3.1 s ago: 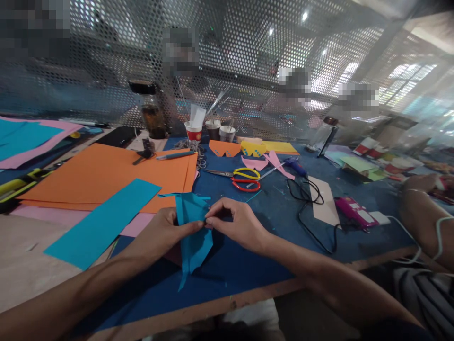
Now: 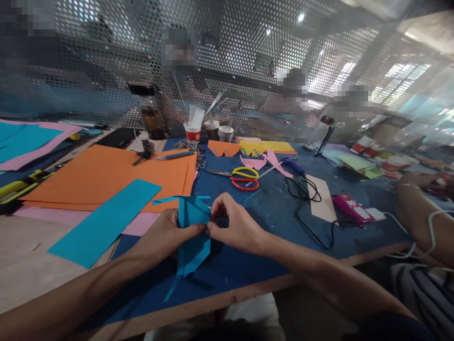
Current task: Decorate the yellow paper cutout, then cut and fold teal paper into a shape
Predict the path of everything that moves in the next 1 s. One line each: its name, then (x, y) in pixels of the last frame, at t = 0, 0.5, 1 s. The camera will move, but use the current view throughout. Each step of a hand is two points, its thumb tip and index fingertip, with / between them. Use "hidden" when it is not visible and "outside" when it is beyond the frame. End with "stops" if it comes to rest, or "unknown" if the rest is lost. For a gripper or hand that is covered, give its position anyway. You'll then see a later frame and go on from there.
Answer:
folded teal paper cutout: (194, 233) (196, 230) (195, 223)
left hand: (208, 225)/(193, 235) (208, 225)/(195, 232) (207, 218)/(196, 225)
right hand: (210, 227)/(215, 214) (211, 223)/(217, 211) (209, 216)/(215, 206)

